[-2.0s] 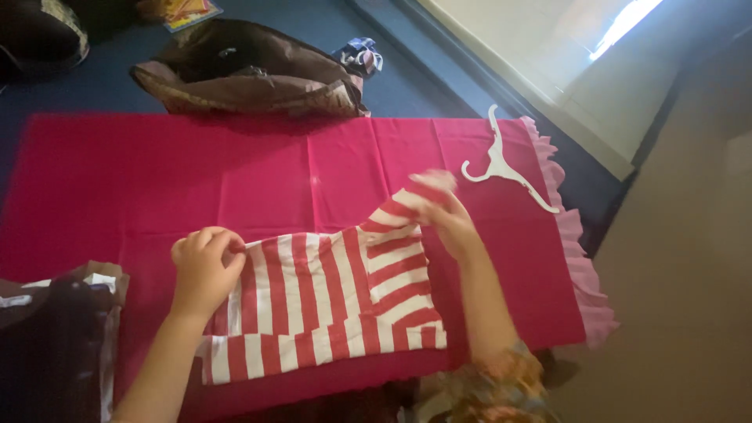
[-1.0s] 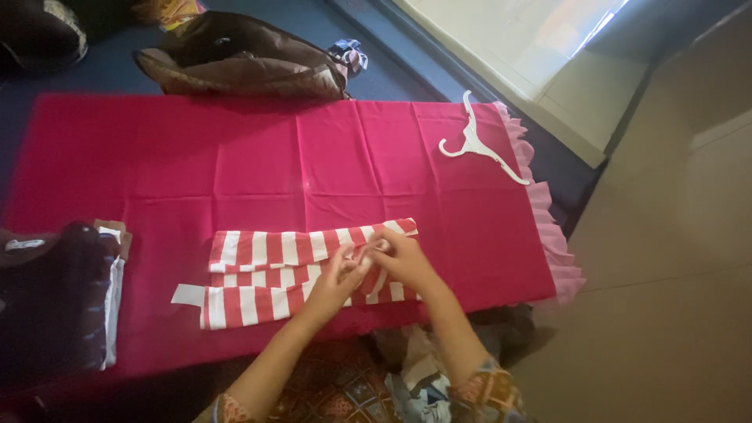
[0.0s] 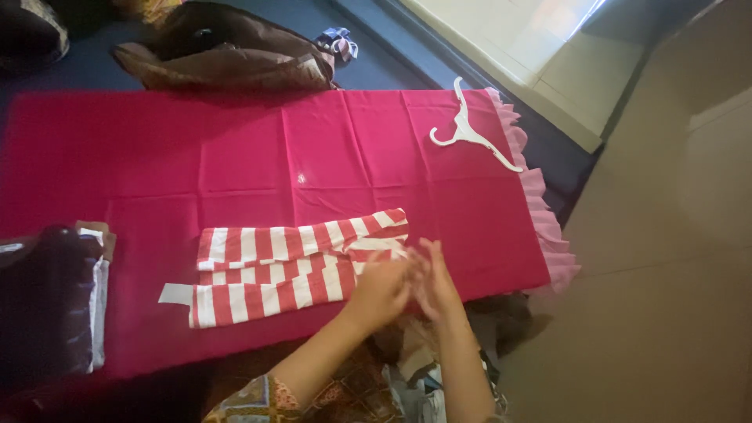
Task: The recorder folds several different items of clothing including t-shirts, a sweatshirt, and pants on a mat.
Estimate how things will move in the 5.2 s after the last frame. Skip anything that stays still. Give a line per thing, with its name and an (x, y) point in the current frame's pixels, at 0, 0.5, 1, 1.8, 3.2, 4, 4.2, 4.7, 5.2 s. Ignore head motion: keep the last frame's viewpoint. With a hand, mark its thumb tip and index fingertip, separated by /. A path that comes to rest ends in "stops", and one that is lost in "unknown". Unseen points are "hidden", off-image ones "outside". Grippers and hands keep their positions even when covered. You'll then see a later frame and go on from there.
red and white striped shirt: (300, 270) (303, 270) (303, 269) (310, 270) (363, 255) (387, 291) (328, 296) (89, 306) (39, 286)
left hand: (401, 279)/(407, 266) (389, 271)/(391, 252) (334, 271)/(331, 246) (239, 258)/(198, 261) (339, 255)/(313, 255) (387, 366)/(391, 354) (269, 306)/(247, 287) (37, 288)/(15, 239) outside
right hand: (432, 245)/(415, 240) (428, 264)/(418, 256) (378, 267)/(390, 245) (335, 262)/(351, 232) (398, 245)/(397, 224) (419, 293)/(405, 277) (353, 276)/(329, 267) (140, 297)/(149, 265) (104, 288)/(136, 223)

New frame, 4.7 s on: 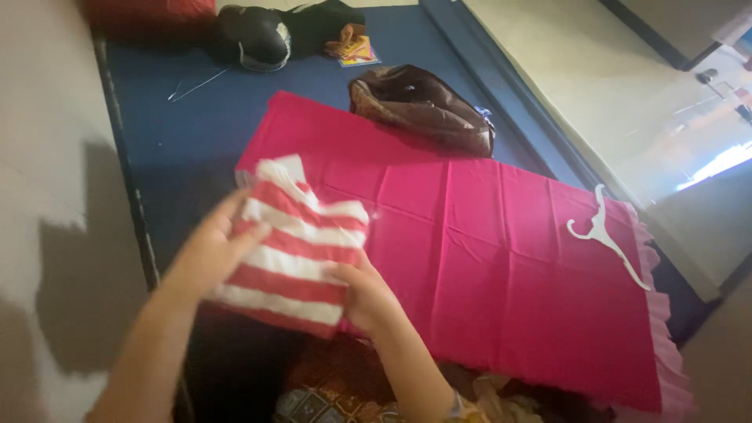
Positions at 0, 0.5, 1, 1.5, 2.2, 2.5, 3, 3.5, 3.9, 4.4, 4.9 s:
red and white striped shirt: (294, 253) (246, 226) (243, 229) (238, 230) hidden hidden hidden hidden (232, 218) stops
gray-blue cargo pants: hidden hidden hidden hidden outside outside outside outside (504, 341) (512, 316) (445, 355)
left hand: (268, 227)/(261, 188) (212, 202)/(200, 183) (267, 234)/(264, 204) (251, 219)/(251, 206) (561, 336)/(580, 302) (578, 405)/(606, 381) outside/(517, 401) outside/(600, 388) (498, 317)/(492, 285) (491, 269)/(504, 249) (488, 259)/(486, 276)
right hand: (326, 260)/(323, 239) (277, 244)/(308, 204) (248, 242)/(266, 208) (269, 250)/(281, 219) (604, 359)/(618, 339) (579, 412)/(592, 403) outside outside/(613, 413) (600, 347)/(566, 307) (603, 350)/(558, 282) (473, 385)/(471, 293)

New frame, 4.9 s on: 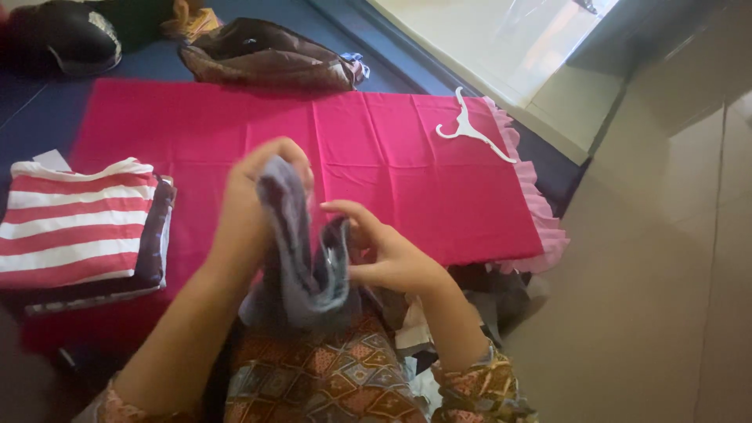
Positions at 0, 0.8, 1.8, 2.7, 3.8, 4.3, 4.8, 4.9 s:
gray-blue cargo pants: (303, 264) (362, 83) (311, 206) (308, 208) (324, 213) (325, 241) (294, 226) (289, 227)
left hand: (302, 164)/(302, 179) outside (241, 223)/(222, 200) (178, 231)/(184, 217) (209, 207)/(175, 191) (307, 230)/(307, 210) (277, 215)/(309, 218) (272, 218)/(302, 234)
right hand: (338, 281)/(323, 206) outside (393, 246)/(393, 235) (472, 206)/(479, 188) (464, 173)/(466, 174) (447, 223)/(458, 223) (323, 220)/(330, 204) (293, 241)/(296, 222)

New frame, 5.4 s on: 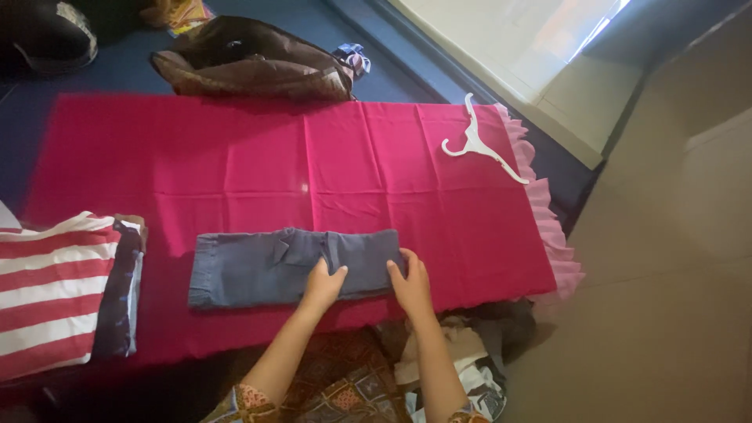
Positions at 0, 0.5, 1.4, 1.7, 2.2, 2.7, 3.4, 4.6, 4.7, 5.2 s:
gray-blue cargo pants: (296, 268) (295, 262) (250, 262) (254, 259) (262, 256) (138, 205) (22, 250) hidden hidden hidden
left hand: (347, 268)/(336, 260) (342, 259)/(320, 237) (216, 276)/(237, 271) (222, 275)/(239, 279) (265, 275)/(269, 276) (108, 209)/(80, 182) (42, 218)/outside (468, 276)/(468, 226) (492, 301)/(496, 256) (420, 395)/(423, 353)
right hand: (391, 261)/(402, 248) (391, 258)/(398, 250) (218, 300)/(225, 265) (255, 274)/(258, 243) (273, 246)/(294, 217) (193, 198)/(212, 176) (60, 276)/(109, 215) (502, 265)/(518, 235) (530, 285)/(545, 259) (472, 381)/(474, 372)

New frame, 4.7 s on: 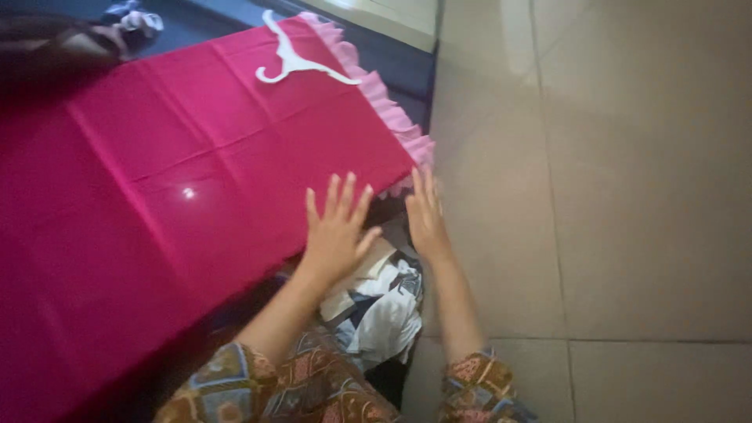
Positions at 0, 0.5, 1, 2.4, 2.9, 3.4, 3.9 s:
white t-shirt with navy sleeves: (385, 322) (396, 331) (425, 276) (70, 271) (218, 118) (197, 233) (196, 227)
left hand: (380, 230)/(365, 184) (371, 340)/(361, 302) (396, 247)/(384, 207) outside outside (72, 279)/(48, 259) (153, 371)/(170, 331)
right hand: (409, 199)/(415, 168) (416, 303)/(416, 294) (517, 271)/(504, 246) (424, 79)/(421, 52) (407, 77)/(410, 61) (236, 327)/(227, 308) (343, 243)/(329, 227)

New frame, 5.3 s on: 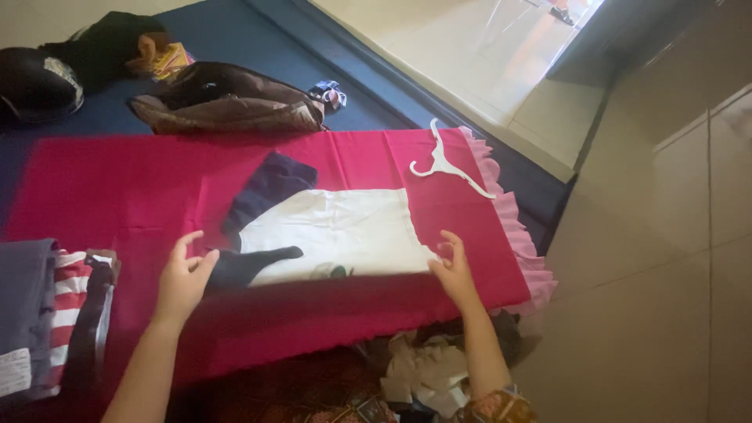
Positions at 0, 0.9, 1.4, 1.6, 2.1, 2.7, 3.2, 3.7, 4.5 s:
white t-shirt with navy sleeves: (323, 233) (329, 267) (328, 272) (328, 274) (318, 290) (331, 292) (327, 293) (316, 294) (314, 288)
left hand: (217, 256)/(203, 235) (274, 326)/(264, 295) (265, 219)/(247, 197) (265, 203)/(243, 190) (230, 288)/(233, 271) (270, 262)/(265, 239) (301, 276)/(292, 246) (375, 295)/(369, 262) (365, 281)/(365, 259)
right hand: (430, 262)/(444, 233) (395, 302)/(406, 277) (403, 226)/(403, 211) (397, 219)/(396, 203) (418, 271)/(420, 266) (320, 278)/(331, 252) (409, 273)/(437, 268) (409, 278)/(433, 278) (392, 261)/(407, 250)

